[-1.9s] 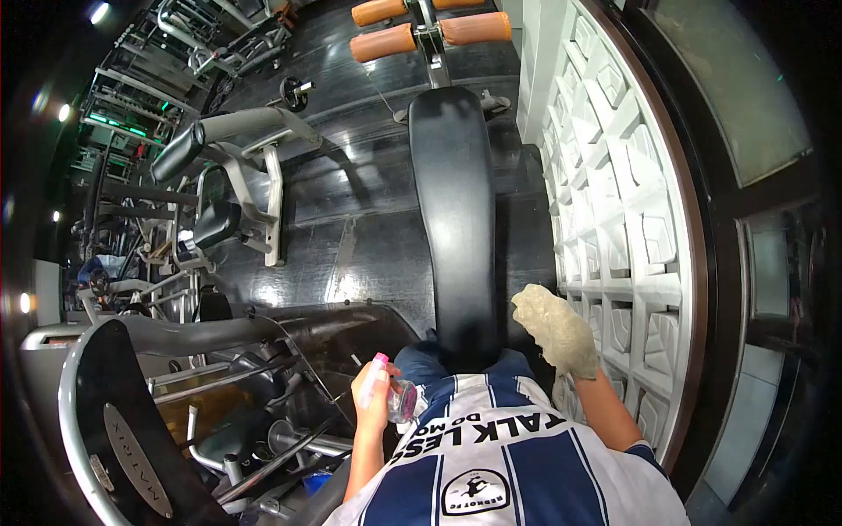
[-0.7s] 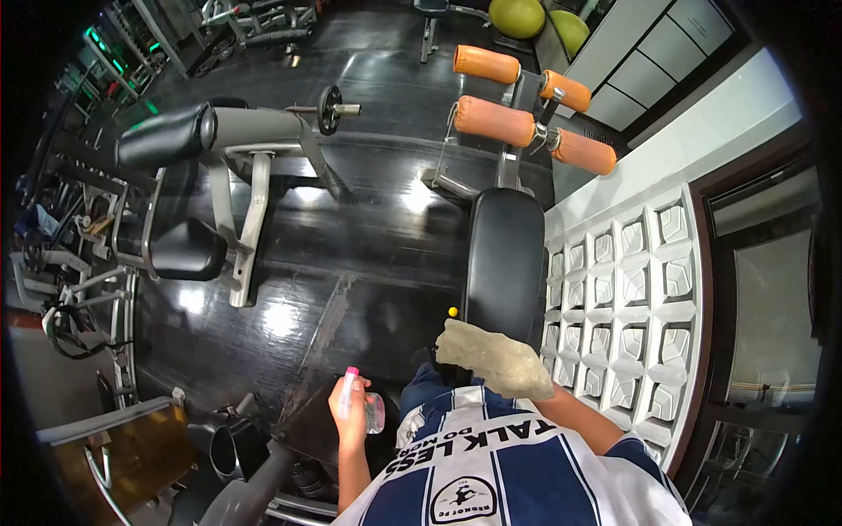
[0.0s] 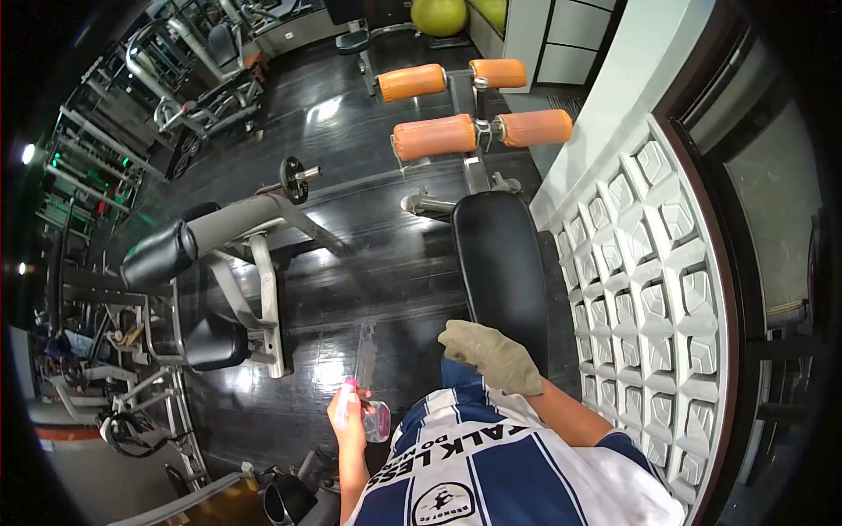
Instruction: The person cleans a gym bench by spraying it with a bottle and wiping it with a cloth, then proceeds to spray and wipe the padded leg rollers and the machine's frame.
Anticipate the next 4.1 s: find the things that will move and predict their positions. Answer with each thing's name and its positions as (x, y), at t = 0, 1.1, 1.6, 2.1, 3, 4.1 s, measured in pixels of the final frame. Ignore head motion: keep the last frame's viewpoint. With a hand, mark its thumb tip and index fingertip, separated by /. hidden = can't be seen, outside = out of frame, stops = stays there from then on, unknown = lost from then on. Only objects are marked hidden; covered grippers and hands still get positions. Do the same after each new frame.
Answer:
clear spray bottle with pink nozzle: (370, 414) (388, 257) (399, 190) (440, 217) (520, 384) (548, 427)
beige cleaning cloth: (492, 355) (505, 246) (494, 256) (432, 342) (460, 460) (458, 400)
left hand: (352, 390)/(360, 384) (382, 219)/(393, 222) (427, 173)/(429, 180) (469, 227)/(483, 229) (515, 400)/(513, 390) (543, 434)/(544, 427)
right hand: (467, 354)/(456, 335) (498, 229)/(490, 209) (498, 228)/(492, 222) (462, 322)/(447, 320) (484, 447)/(484, 440) (466, 392)/(478, 387)

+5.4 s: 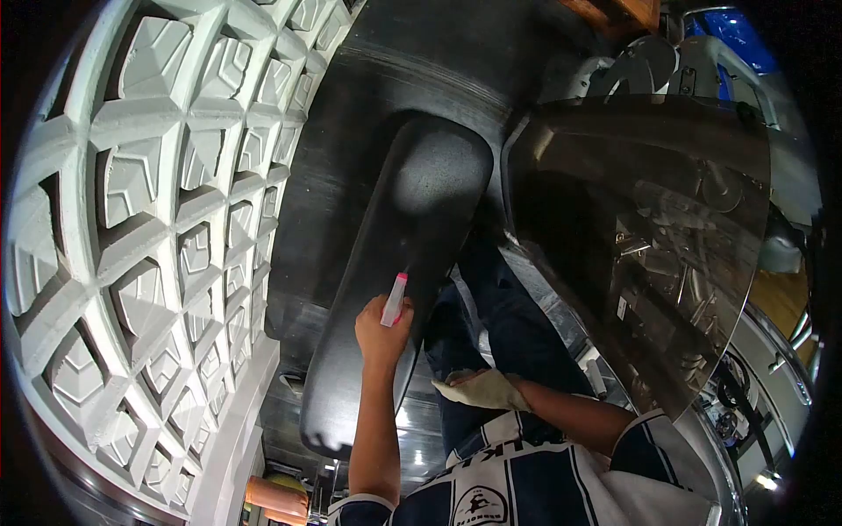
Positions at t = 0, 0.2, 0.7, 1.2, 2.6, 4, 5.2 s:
clear spray bottle with pink nozzle: (395, 302) (391, 306) (386, 306) (403, 298) (400, 284) stops
beige cleaning cloth: (484, 391) (481, 386) (497, 293) (493, 166) (421, 148) (405, 194) (382, 140)
left hand: (407, 298)/(396, 310) (404, 301)/(393, 315) (402, 292)/(393, 293) (405, 269)/(402, 256) (398, 245)/(403, 242) stops
right hand: (452, 388)/(435, 381) (457, 380)/(439, 370) (470, 282)/(457, 266) (486, 137)/(489, 129) (440, 151)/(432, 140) (428, 194)/(418, 181) (399, 142)/(393, 133)

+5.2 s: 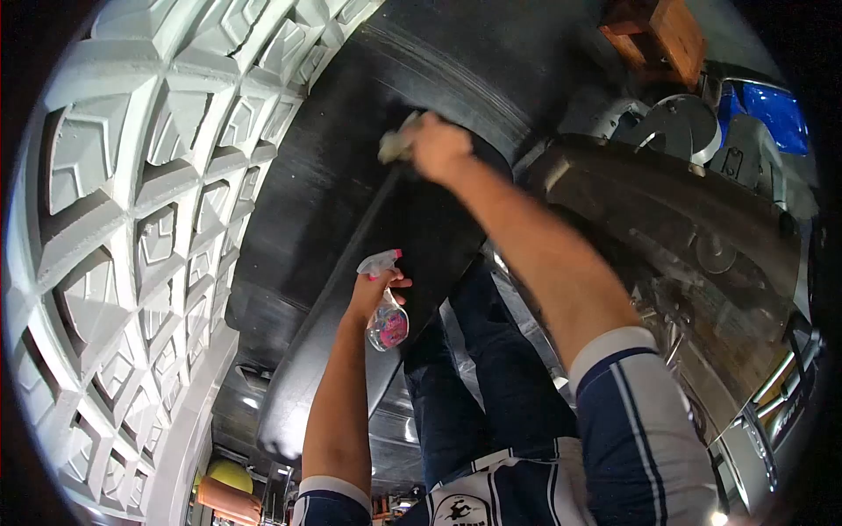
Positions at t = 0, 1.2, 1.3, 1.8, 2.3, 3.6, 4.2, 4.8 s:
clear spray bottle with pink nozzle: (385, 313) (387, 312) (386, 313) (378, 363) (365, 383) stops
beige cleaning cloth: (397, 142) (433, 195) (476, 172) (399, 306) (429, 195) (504, 178) (396, 314) (471, 203)
left hand: (395, 268)/(398, 264) (394, 270)/(398, 266) (396, 269)/(399, 270) (363, 323)/(368, 321) (353, 350)/(358, 345) stops
right hand: (417, 149)/(412, 136) (456, 201)/(447, 185) (488, 182)/(483, 164) (412, 318)/(406, 303) (438, 213)/(432, 193) (501, 181)/(503, 164) (415, 316)/(401, 305) (480, 214)/(474, 196)

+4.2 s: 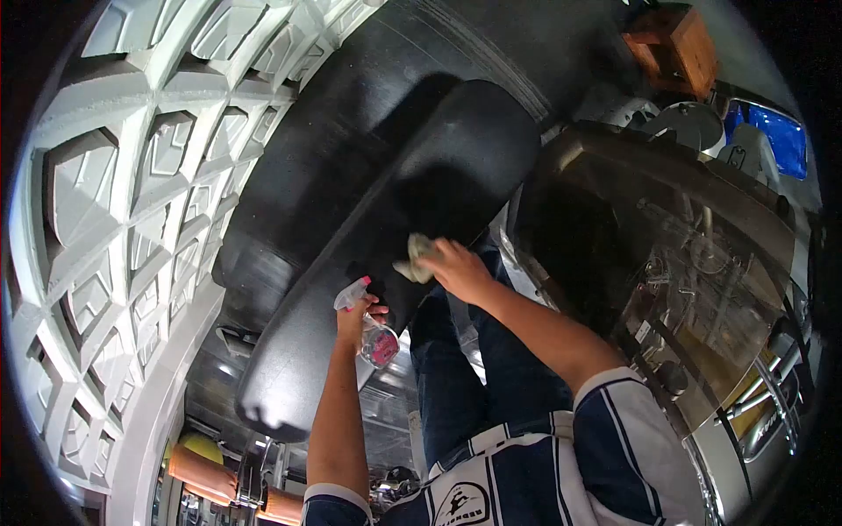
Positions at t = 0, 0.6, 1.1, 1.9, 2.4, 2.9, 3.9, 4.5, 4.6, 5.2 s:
clear spray bottle with pink nozzle: (374, 334) (374, 335) (374, 336) (373, 336) (373, 335) (373, 334) (334, 424) (357, 413) (362, 402) (369, 395)
beige cleaning cloth: (417, 259) (506, 155) (428, 224) (428, 277) (420, 196) (428, 236) (436, 239) (449, 255) (459, 252) (348, 298)
left hand: (368, 293)/(371, 292) (366, 293)/(370, 291) (366, 292)/(371, 291) (369, 298)/(371, 278) (368, 294)/(373, 292) (365, 293)/(371, 291) (302, 414)/(305, 411) (326, 399)/(334, 389) (334, 383)/(342, 375) (343, 368)/(349, 363)
right hand: (436, 264)/(423, 250) (513, 167)/(510, 149) (436, 249)/(427, 224) (448, 282)/(440, 273) (420, 204)/(422, 185) (424, 239)/(420, 222) (416, 229)/(417, 216) (442, 247)/(440, 224) (454, 242)/(454, 220) (369, 300)/(350, 290)

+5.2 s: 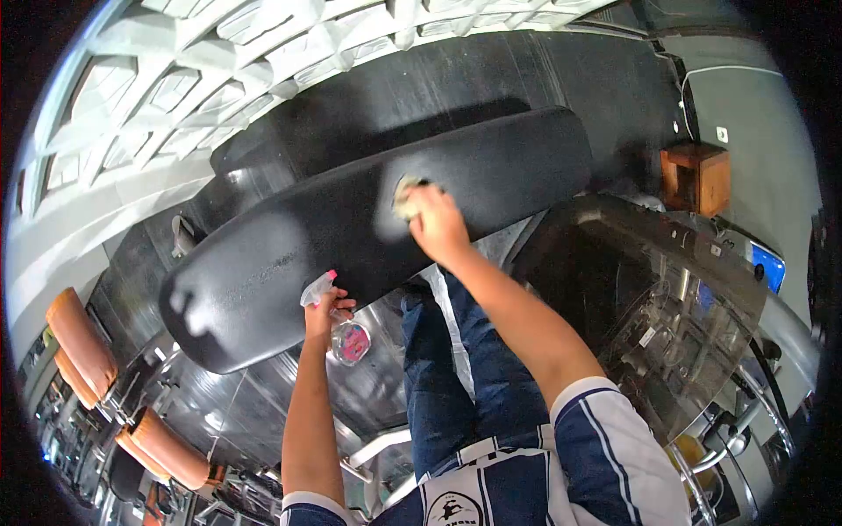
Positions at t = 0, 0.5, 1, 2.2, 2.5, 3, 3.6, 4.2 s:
clear spray bottle with pink nozzle: (345, 333) (344, 331) (344, 331) (343, 331) (344, 331) (345, 329) (294, 357) (295, 357)
beige cleaning cloth: (407, 197) (483, 137) (434, 241) (333, 187) (420, 264) (330, 188) (435, 188) (384, 300)
left hand: (333, 285)/(339, 286) (333, 288)/(339, 288) (332, 286)/(339, 285) (333, 284)/(341, 285) (336, 285)/(341, 282) (334, 287)/(338, 279) (283, 319)/(289, 310) (281, 320)/(288, 315)
right hand: (424, 211)/(417, 188) (479, 144)/(489, 125) (451, 253)/(439, 231) (348, 205)/(335, 180) (435, 271)/(417, 251) (337, 198)/(332, 178) (425, 176)/(431, 157) (394, 302)/(383, 290)

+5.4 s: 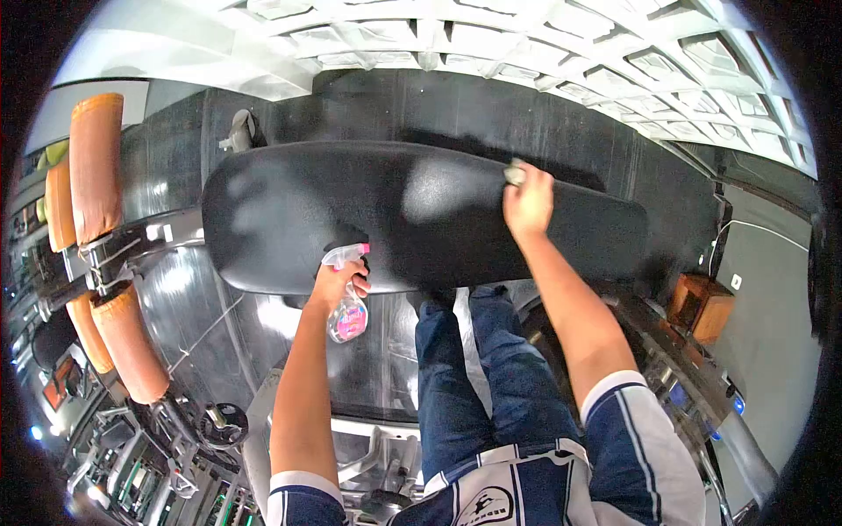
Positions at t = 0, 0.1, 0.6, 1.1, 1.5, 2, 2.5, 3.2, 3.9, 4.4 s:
clear spray bottle with pink nozzle: (347, 305) (348, 305) (347, 306) (316, 314) (269, 295) (269, 294) (266, 292) (290, 331) (258, 359) (286, 369)
beige cleaning cloth: (514, 175) (456, 155) (464, 270) (352, 244) (461, 211) (369, 284) (284, 200) (297, 175) (395, 238) (392, 238)
left hand: (360, 262)/(363, 263) (359, 260)/(362, 263) (360, 262)/(365, 258) (314, 271)/(319, 254) (267, 247)/(274, 248) (267, 244)/(276, 250) (266, 246)/(274, 251) (278, 301)/(287, 298) (242, 338)/(251, 327) (267, 347)/(278, 353)
right hand: (514, 182)/(518, 161) (463, 167)/(463, 145) (469, 278)/(466, 257) (358, 254)/(353, 240) (456, 205)/(467, 189) (377, 294)/(368, 274) (296, 211)/(293, 194) (296, 177)/(298, 158) (388, 228)/(394, 212) (388, 234)/(395, 216)

